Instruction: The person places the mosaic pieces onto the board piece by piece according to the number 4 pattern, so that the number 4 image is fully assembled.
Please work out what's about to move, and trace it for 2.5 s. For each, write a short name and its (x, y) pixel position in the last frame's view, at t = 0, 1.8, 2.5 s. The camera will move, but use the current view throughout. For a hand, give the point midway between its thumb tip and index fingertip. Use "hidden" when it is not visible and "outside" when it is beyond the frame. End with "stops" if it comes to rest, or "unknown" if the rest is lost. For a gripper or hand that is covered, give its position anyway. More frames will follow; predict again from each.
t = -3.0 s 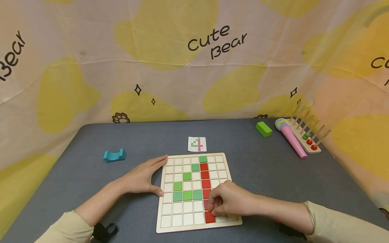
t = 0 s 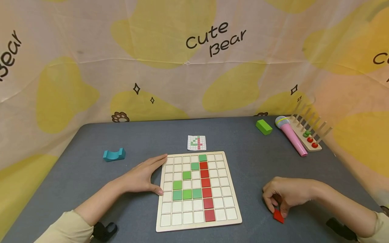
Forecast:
red square mosaic tile: (279, 216) (230, 185) (219, 185)
right hand: (277, 217) (226, 185) (217, 183)

